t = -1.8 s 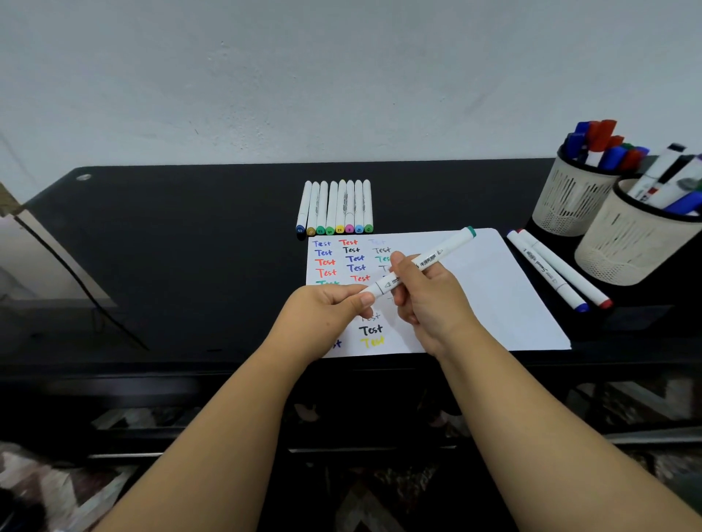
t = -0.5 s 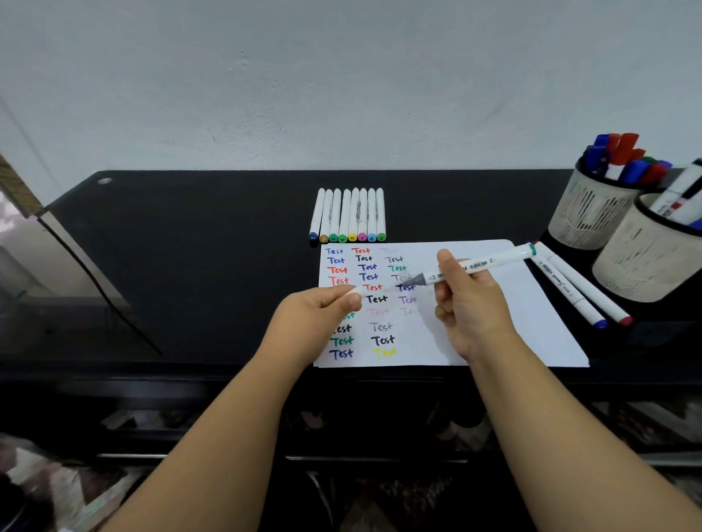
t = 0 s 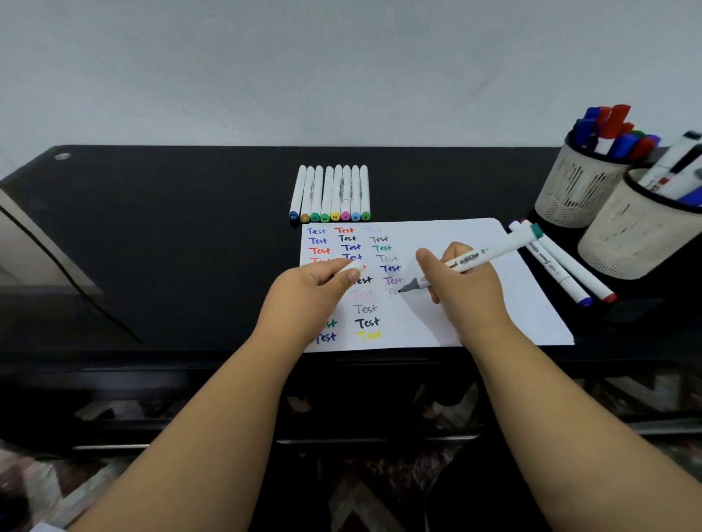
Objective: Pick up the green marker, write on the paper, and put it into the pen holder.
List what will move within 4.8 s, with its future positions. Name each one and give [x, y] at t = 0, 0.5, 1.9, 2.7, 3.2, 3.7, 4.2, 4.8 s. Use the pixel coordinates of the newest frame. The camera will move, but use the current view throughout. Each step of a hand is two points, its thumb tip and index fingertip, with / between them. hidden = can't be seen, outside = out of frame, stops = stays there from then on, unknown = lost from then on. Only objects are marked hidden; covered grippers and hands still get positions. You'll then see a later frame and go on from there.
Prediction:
white marker with teal-green ends: [472, 259] [460, 265] [470, 265] [485, 253] [454, 252] [435, 259] [424, 260] [399, 253]
left hand: [356, 261]/[353, 254] [359, 264]/[353, 254] [360, 269]/[357, 259] [382, 280]/[385, 267] [390, 282]/[395, 265] [376, 282]/[382, 271] [370, 275]/[375, 262] [360, 272]/[366, 264]
right hand: [420, 249]/[447, 275] [416, 262]/[440, 281] [433, 269]/[452, 280] [432, 238]/[461, 261] [397, 238]/[425, 253] [411, 262]/[413, 260] [405, 266]/[409, 266] [430, 240]/[460, 221]

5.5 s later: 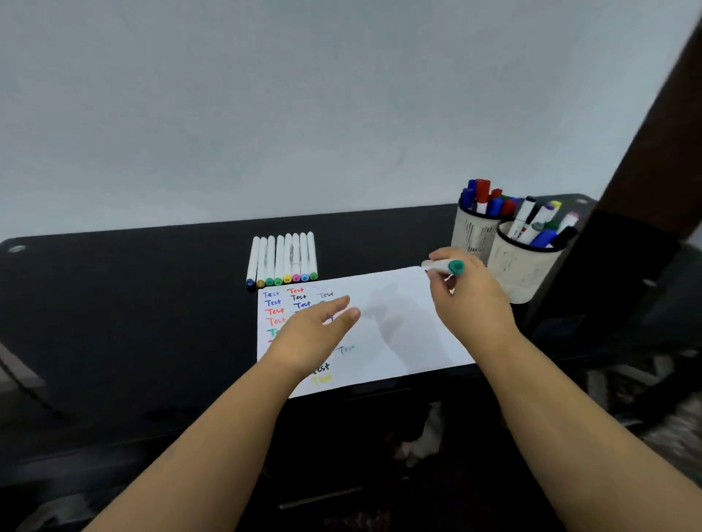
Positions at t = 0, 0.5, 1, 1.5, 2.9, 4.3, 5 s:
white marker with teal-green ends: [442, 267] [559, 230] [541, 217] [533, 214] [524, 228] stops
white marker with green ends: [313, 256] [313, 256] [313, 256] [313, 256] [313, 256] [351, 250] [359, 305]
left hand: [358, 301]/[352, 288] [421, 306]/[401, 282] [419, 307]/[399, 281] [418, 308]/[399, 283] [323, 313]/[313, 291] [319, 314]/[309, 291] [321, 326]/[319, 309]
right hand: [436, 265]/[430, 250] [541, 226]/[537, 220] [522, 223]/[527, 232] [522, 220]/[536, 197] [386, 257]/[390, 260] [355, 252]/[357, 247] [374, 282]/[369, 293]

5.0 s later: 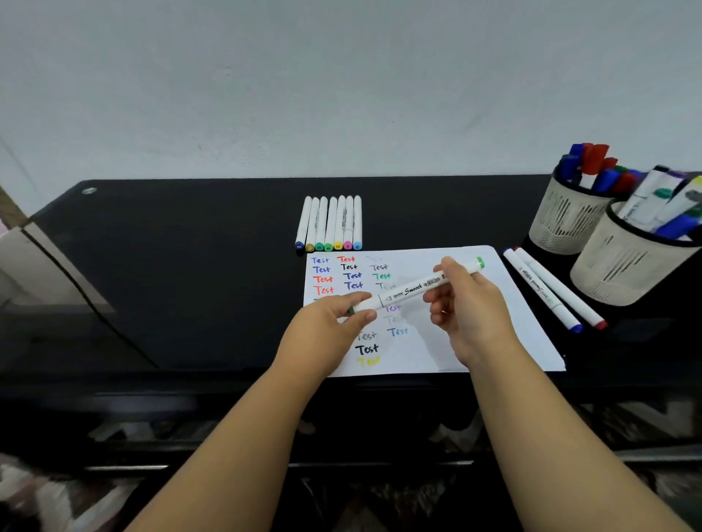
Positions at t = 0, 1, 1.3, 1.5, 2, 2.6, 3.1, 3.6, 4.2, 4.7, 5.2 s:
white marker with green ends: [417, 286] [418, 285] [417, 282] [415, 281] [447, 270] [484, 297] [461, 311] [462, 313] [465, 312] [472, 310] [475, 310]
left hand: [372, 306]/[371, 286] [370, 308]/[374, 318] [365, 304]/[370, 316] [364, 304]/[368, 315] [345, 298]/[348, 310] [354, 295]/[356, 294] [360, 297]/[361, 296] stops
right hand: [439, 261]/[431, 274] [390, 277]/[391, 290] [387, 273]/[391, 288] [384, 273]/[388, 289] [419, 256]/[421, 275] [435, 293]/[442, 299] [415, 301]/[439, 322] [420, 304]/[442, 322] [423, 306]/[446, 324] [432, 307]/[453, 324] [435, 307]/[455, 323]

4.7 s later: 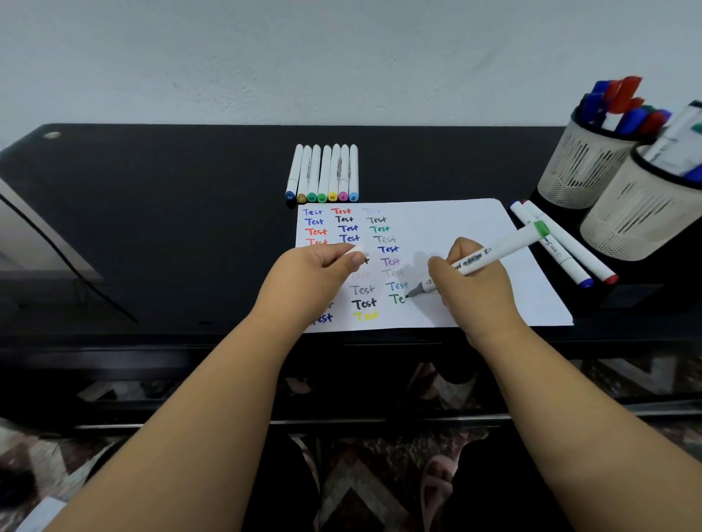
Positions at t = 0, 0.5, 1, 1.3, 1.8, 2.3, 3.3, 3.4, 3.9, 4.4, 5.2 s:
white marker with green ends: [480, 259] [484, 259] [491, 256] [503, 242] [459, 236] [436, 236] [406, 218] [403, 222] [416, 220] [681, 168] outside
left hand: [360, 245]/[362, 248] [358, 247]/[361, 249] [362, 249]/[365, 243] [388, 266]/[391, 258] [398, 268]/[402, 251] [380, 263]/[384, 249] [364, 239]/[369, 245] [361, 242]/[368, 250] [379, 238]/[375, 224] [495, 253]/[472, 222] [504, 253]/[482, 218]
right hand: [436, 257]/[459, 274] [438, 258]/[461, 273] [445, 256]/[465, 268] [449, 227]/[482, 248] [405, 223]/[437, 243] [416, 233]/[416, 238] [431, 205]/[463, 205] [420, 218]/[435, 197] [432, 222]/[424, 206] [658, 161]/[659, 143] [684, 137]/[684, 164]

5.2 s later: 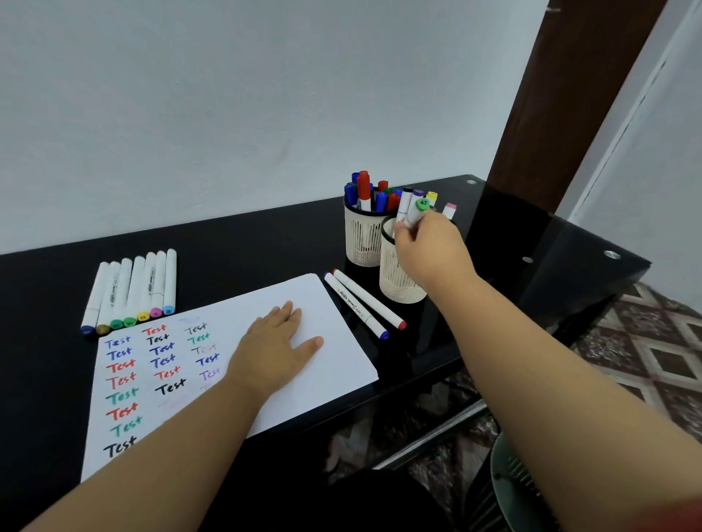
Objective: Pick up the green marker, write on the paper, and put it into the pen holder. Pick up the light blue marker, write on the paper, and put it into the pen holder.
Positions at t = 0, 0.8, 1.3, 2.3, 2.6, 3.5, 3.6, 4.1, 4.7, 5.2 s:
white marker with green ends: [415, 217] [399, 223] [407, 222] [403, 230] stops
white marker with light blue ends: [170, 281] [170, 281] [170, 281] [170, 281] [170, 281] [209, 280] [221, 294] [232, 345] [240, 338] [239, 334]
left hand: [316, 329]/[296, 298] [316, 329]/[296, 298] [317, 331]/[297, 300] [185, 359]/[176, 325] [184, 358]/[174, 322] [181, 360]/[160, 320] [178, 362]/[150, 318] [176, 394]/[177, 365] [187, 386]/[193, 402] [181, 384]/[186, 408]
right hand: [398, 218]/[406, 236] [392, 223]/[402, 229] [398, 215]/[409, 197] [218, 278]/[221, 273] [204, 290]/[156, 282] [219, 279]/[219, 275] [238, 290]/[238, 285] [241, 319]/[234, 333] [204, 344]/[204, 362] [201, 342]/[201, 359]

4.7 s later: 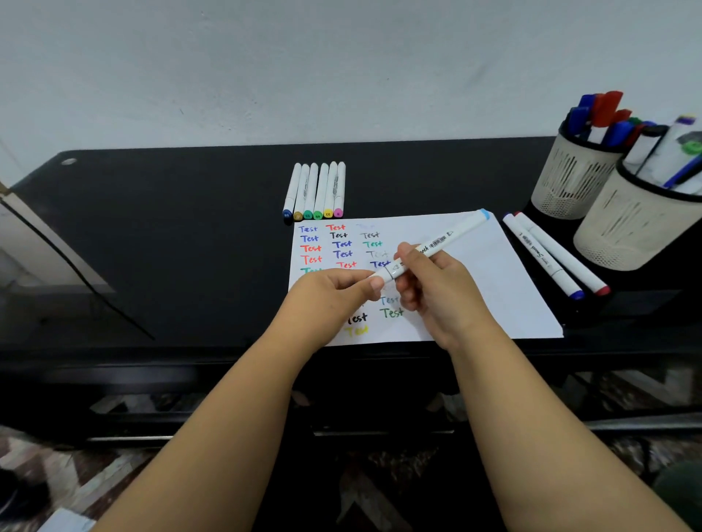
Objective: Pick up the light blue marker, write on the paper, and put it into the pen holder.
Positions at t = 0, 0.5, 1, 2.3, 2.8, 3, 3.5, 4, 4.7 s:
white marker with light blue ends: [430, 248] [431, 243] [419, 243] [462, 279] [461, 282] [458, 284] [464, 282] [470, 281] [471, 280]
left hand: [382, 274]/[384, 290] [378, 271]/[382, 292] [361, 275]/[365, 292] [333, 281]/[334, 269] stops
right hand: [398, 243]/[396, 259] [397, 240]/[396, 255] [384, 241]/[385, 253] [419, 276]/[436, 300] [419, 279]/[439, 302] [418, 283]/[440, 305] [421, 280]/[443, 304] [428, 283]/[447, 304] [432, 280]/[453, 300]

